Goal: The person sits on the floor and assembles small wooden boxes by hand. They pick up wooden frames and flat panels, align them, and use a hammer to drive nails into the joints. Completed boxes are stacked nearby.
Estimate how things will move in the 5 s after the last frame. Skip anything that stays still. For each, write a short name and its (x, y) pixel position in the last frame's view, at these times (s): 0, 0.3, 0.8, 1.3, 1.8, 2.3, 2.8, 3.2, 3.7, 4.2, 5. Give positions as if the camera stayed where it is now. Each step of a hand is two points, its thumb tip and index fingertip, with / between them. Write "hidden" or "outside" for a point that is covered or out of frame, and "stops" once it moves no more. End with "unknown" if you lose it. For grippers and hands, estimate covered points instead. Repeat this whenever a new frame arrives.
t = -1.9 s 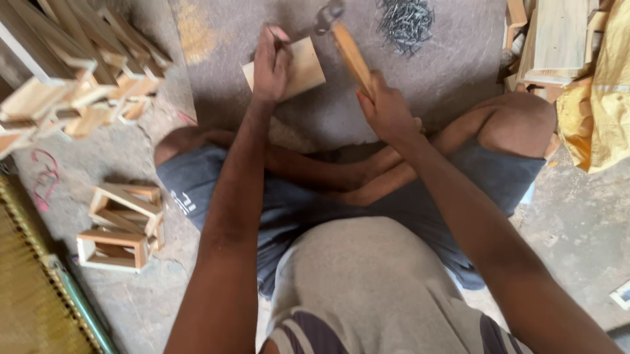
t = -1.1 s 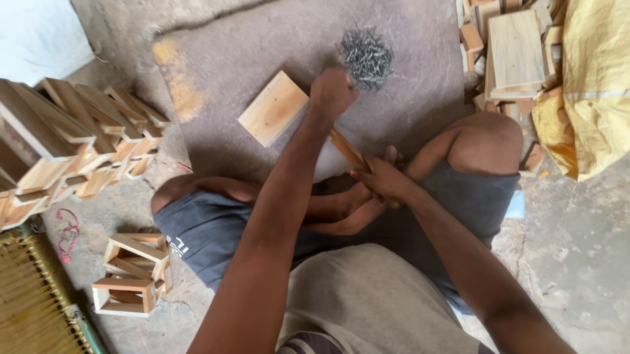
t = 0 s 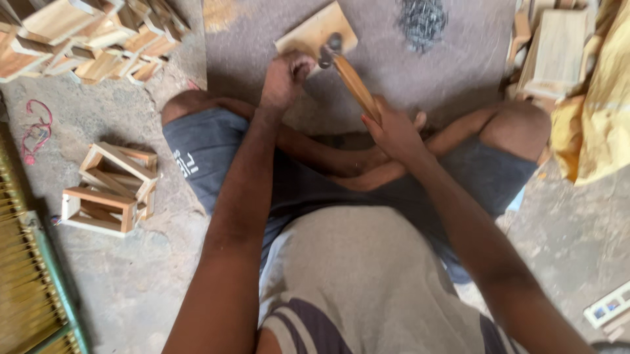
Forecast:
hammer with wooden handle: (350, 79) (550, 176) (413, 84) (402, 79) (370, 26) (379, 17) (377, 16) (418, 95) (417, 53) (365, 21) (388, 70)
small wooden box: (315, 37) (323, 47) (319, 62) (324, 56) (327, 43) (326, 44) (324, 43) (335, 80) (320, 55) (321, 53) (303, 52)
left hand: (312, 69)/(314, 63) (308, 83)/(293, 29) (314, 84)/(306, 50) (312, 47)/(298, 32) (315, 41)/(305, 32) (315, 41)/(304, 32) (315, 41)/(296, 24) (336, 70)/(339, 51) (309, 47)/(296, 33) (309, 53)/(296, 39) (296, 50)/(267, 33)
right hand: (364, 117)/(373, 100) (396, 134)/(407, 116) (396, 129)/(404, 125) (389, 122)/(398, 117) (370, 86)/(381, 47) (389, 63)/(396, 16) (393, 75)/(403, 38) (408, 134)/(425, 108) (400, 114)/(424, 84) (372, 87)/(376, 47) (382, 116)/(389, 86)

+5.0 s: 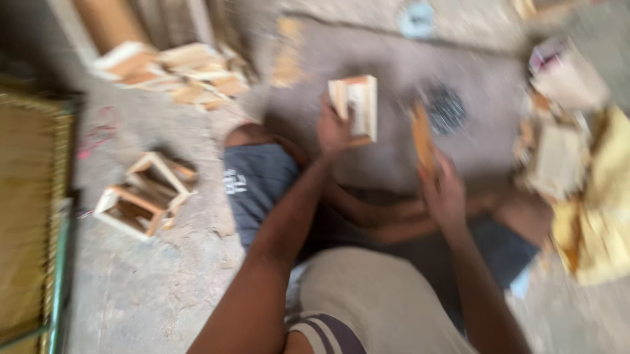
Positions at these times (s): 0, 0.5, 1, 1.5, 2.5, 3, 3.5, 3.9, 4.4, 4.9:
hammer with wooden handle: (423, 138) (403, 191) (410, 190) (410, 190) (410, 190) (420, 172) (444, 165) (420, 144) (419, 157) (424, 116)
small wooden box: (354, 110) (103, 25) hidden hidden hidden hidden hidden hidden hidden hidden
rectangular wooden frame: (129, 212) (129, 212) (129, 212) (99, 207) (393, 155) (373, 130) (366, 121) (366, 122) (368, 115) (368, 111)
left hand: (354, 106)/(333, 89) outside (142, 110)/(109, 106) (121, 202)/(101, 214) (394, 155)/(393, 135) (367, 130)/(366, 119) (364, 129)/(366, 111) (371, 127)/(364, 113) (380, 135)/(370, 122) (379, 135)/(368, 121)
right hand: (420, 169)/(430, 146) (401, 203)/(415, 182) (410, 197)/(422, 179) (407, 171)/(414, 166) (405, 195)/(407, 174) (424, 199)/(427, 190) (443, 192)/(454, 188) (424, 178)/(436, 169) (418, 178)/(428, 172) (420, 147)/(429, 147)

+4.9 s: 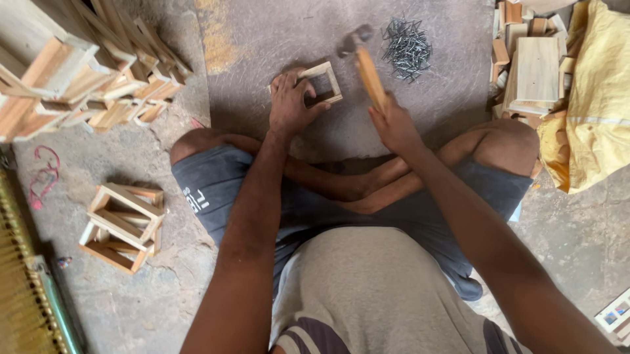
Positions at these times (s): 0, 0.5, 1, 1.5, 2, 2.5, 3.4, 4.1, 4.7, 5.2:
hammer with wooden handle: (368, 75) (378, 155) (378, 155) (378, 155) (378, 155) (378, 155) (378, 155) (378, 155) (378, 155) (375, 145)
rectangular wooden frame: (307, 88) (314, 108) (314, 108) (314, 108) (314, 108) (305, 119) (322, 93) hidden hidden hidden
flat wooden panel: (537, 69) (537, 69) (603, 68) (298, 80) (311, 103) (304, 106) (325, 83) (304, 90) (300, 84) (302, 85)
left hand: (326, 111)/(310, 100) (334, 106)/(324, 82) (280, 123)/(274, 110) (317, 119)/(294, 66) (291, 124)/(300, 88) (281, 127)/(281, 105) (338, 89)/(331, 62) (375, 61)/(376, 56) (331, 75)/(331, 73) (331, 73)/(330, 71)
right hand: (370, 112)/(380, 108) (497, 105)/(519, 97) (610, 106)/(563, 79) (309, 188)/(306, 171) (332, 126)/(321, 88) (330, 124)/(329, 103) (336, 110)/(337, 94) (338, 112)/(339, 101) (331, 110)/(331, 88) (370, 156)/(377, 146)

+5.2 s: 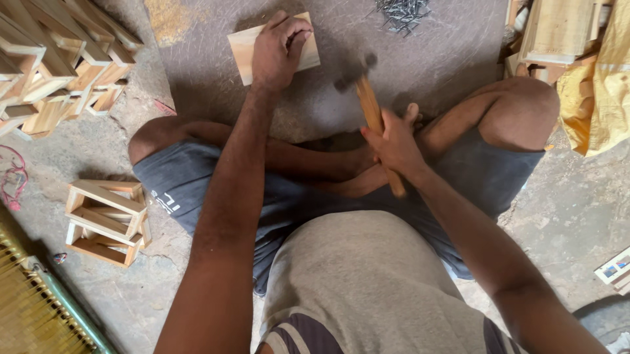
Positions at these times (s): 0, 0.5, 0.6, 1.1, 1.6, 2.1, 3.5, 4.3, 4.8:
hammer with wooden handle: (370, 108) (353, 47) (482, 146) (384, 106) (366, 97) (354, 95) (367, 113) (377, 142) (353, 107)
rectangular wooden frame: hidden hidden hidden hidden hidden hidden hidden (319, 71) (280, 71)
flat wooden panel: (274, 49) (270, 54) (281, 46) (299, 33) (290, 38) (294, 37) (290, 41) (315, 74) (299, 68)
left hand: (308, 29)/(306, 25) (302, 29)/(300, 27) (289, 32)/(292, 22) (350, 35)/outside (347, 16)/(346, 7) (291, 63)/(292, 58) (311, 61)/(310, 8) (296, 81)/(271, 54) (295, 69)/(271, 39)
right hand: (363, 127)/(372, 112) (362, 87)/(367, 61) (368, 97)/(375, 80) (380, 131)/(386, 133) (368, 122)/(372, 124) (358, 121)/(368, 115) (369, 134)/(378, 121) (324, 70)/(314, 57) (354, 122)/(360, 116)

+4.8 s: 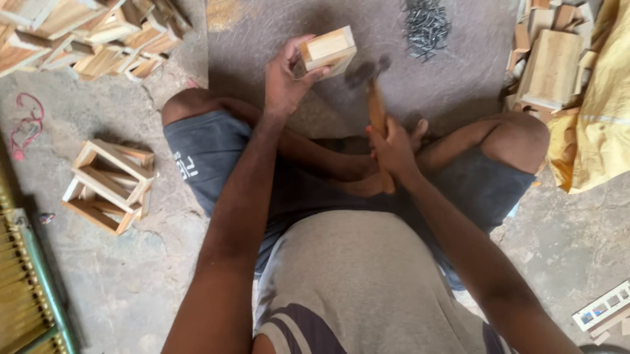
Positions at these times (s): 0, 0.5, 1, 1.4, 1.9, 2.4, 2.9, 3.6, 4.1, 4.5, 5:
hammer with wooden handle: (376, 108) (332, 74) (395, 127) (406, 118) (414, 118) (397, 122) (401, 114) (403, 65) (426, 79) (410, 113) (397, 112)
rectangular wooden frame: (327, 54) (335, 41) (324, 72) hidden hidden hidden hidden hidden hidden hidden hidden
flat wooden panel: (333, 65) (339, 51) (323, 65) (310, 66) (326, 69) (313, 69) (318, 58) (313, 60) (318, 64) (317, 54) (325, 51)
left hand: (330, 64)/(316, 32) (328, 63)/(316, 30) (333, 39)/(329, 31) (370, 79)/(365, 72) (409, 45)/(401, 45) (353, 54)/(355, 46) (348, 36)/(350, 38) (346, 41)/(348, 31) (350, 73)/(358, 53) (387, 46)/(382, 37) (321, 74)/(321, 69)
right hand: (370, 127)/(374, 124) (347, 101)/(359, 85) (385, 140)/(389, 140) (387, 133)/(395, 138) (387, 132)/(396, 131) (376, 129)/(390, 125) (389, 131)/(384, 136) (398, 111)/(408, 94) (406, 120)/(414, 118) (395, 140)/(398, 145) (386, 136)/(392, 138)

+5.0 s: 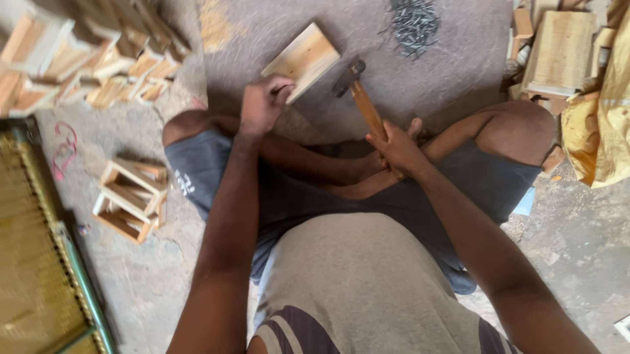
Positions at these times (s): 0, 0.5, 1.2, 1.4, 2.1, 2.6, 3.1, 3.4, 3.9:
hammer with wooden handle: (366, 108) (347, 93) (333, 101) (347, 90) (401, 91) (372, 86) (309, 44) (373, 119) (364, 130)
rectangular wooden frame: hidden hidden hidden hidden (311, 64) (314, 52) (311, 56) (288, 59) outside
flat wooden panel: (302, 62) (301, 60) (312, 59) (306, 62) (322, 59) (320, 55) (318, 57) (297, 55) outside
left hand: (293, 83)/(293, 79) (297, 85)/(298, 79) (297, 94)/(273, 44) (297, 92)/(272, 46) (301, 73)/(294, 61) (305, 58)/(288, 51) (304, 59)/(289, 52) (284, 60)/(253, 35) outside
right hand: (366, 134)/(375, 136) (356, 134)/(363, 119) (352, 129)/(355, 110) (359, 128)/(366, 109) (371, 113)/(380, 101) (358, 132)/(361, 119) (337, 97)/(345, 60) (376, 152)/(383, 130) (370, 149)/(378, 127)

